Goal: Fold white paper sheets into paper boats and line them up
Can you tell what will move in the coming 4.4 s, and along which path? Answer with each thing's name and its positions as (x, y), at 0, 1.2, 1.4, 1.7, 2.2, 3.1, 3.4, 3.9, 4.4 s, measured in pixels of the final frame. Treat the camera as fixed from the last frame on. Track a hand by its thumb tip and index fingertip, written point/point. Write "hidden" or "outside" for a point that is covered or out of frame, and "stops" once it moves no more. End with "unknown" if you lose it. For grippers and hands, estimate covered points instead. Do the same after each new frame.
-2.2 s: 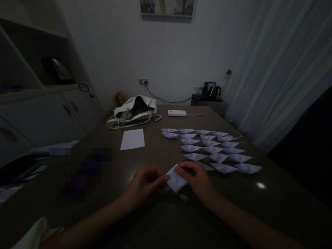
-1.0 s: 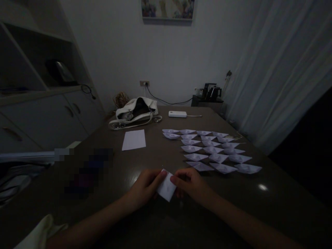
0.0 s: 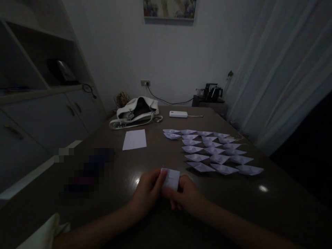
folded white paper: (170, 180) (172, 173) (172, 171) (171, 183) (168, 187) stops
left hand: (169, 171)/(168, 184) (162, 177)/(171, 168) (165, 175)/(170, 166) (166, 187)/(171, 179) (163, 193)/(165, 190) (163, 185)/(165, 190) (163, 179)/(164, 179) (164, 180)/(164, 178) (164, 185)/(165, 188)
right hand: (161, 189)/(165, 196) (174, 172)/(171, 166) (175, 175)/(171, 167) (173, 189)/(171, 179) (174, 193)/(174, 191) (172, 185)/(171, 189) (172, 180)/(172, 180) (170, 182)/(172, 181) (170, 184)/(172, 186)

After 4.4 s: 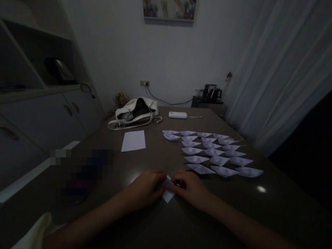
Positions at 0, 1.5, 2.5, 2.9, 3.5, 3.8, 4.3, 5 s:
folded white paper: (168, 190) (170, 188) (175, 182) (175, 182) (169, 186) (170, 190) (171, 185) (174, 180)
left hand: (163, 188)/(165, 190) (169, 185)/(167, 179) (169, 178)/(168, 181) (172, 178)/(167, 188) (161, 187)/(167, 187) (163, 196)/(167, 198) (165, 185)/(164, 189) (167, 185)/(171, 184)
right hand: (170, 187)/(172, 188) (168, 184)/(171, 177) (174, 174)/(181, 180) (172, 176)/(176, 187) (175, 191)/(172, 188) (177, 199)/(175, 200) (176, 187)/(177, 189) (173, 184)/(172, 182)

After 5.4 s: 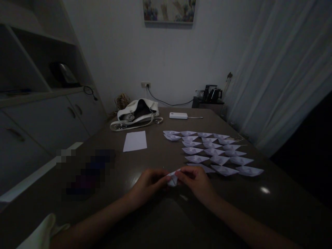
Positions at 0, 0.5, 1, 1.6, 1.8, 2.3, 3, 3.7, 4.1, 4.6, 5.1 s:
left hand: (172, 177)/(174, 182) (172, 177)/(174, 181) (176, 180)/(175, 189) (169, 175)/(167, 188) (169, 173)/(167, 188) (172, 176)/(172, 189) (177, 187)/(180, 174) (175, 185)/(179, 172) (174, 178)/(176, 173) (172, 176)/(168, 175) (172, 181)/(165, 171)
right hand: (173, 172)/(174, 180) (174, 171)/(171, 175) (177, 169)/(179, 184) (167, 183)/(168, 194) (171, 178)/(175, 190) (173, 181)/(179, 193) (170, 179)/(172, 181) (170, 179)/(172, 180) (174, 178)/(173, 175) (177, 179)/(170, 180) (168, 185)/(170, 191)

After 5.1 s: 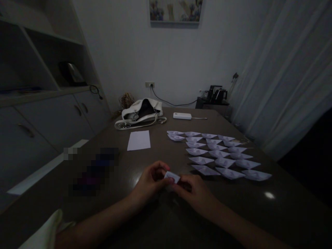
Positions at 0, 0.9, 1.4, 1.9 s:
folded white paper: (172, 179) (174, 188) (176, 180) (174, 186)
left hand: (177, 183)/(169, 171) (174, 178)/(172, 187) (174, 178)/(173, 184) (175, 179)/(174, 182)
right hand: (171, 185)/(174, 192) (170, 193)/(171, 207) (174, 184)/(176, 190) (177, 179)/(176, 182)

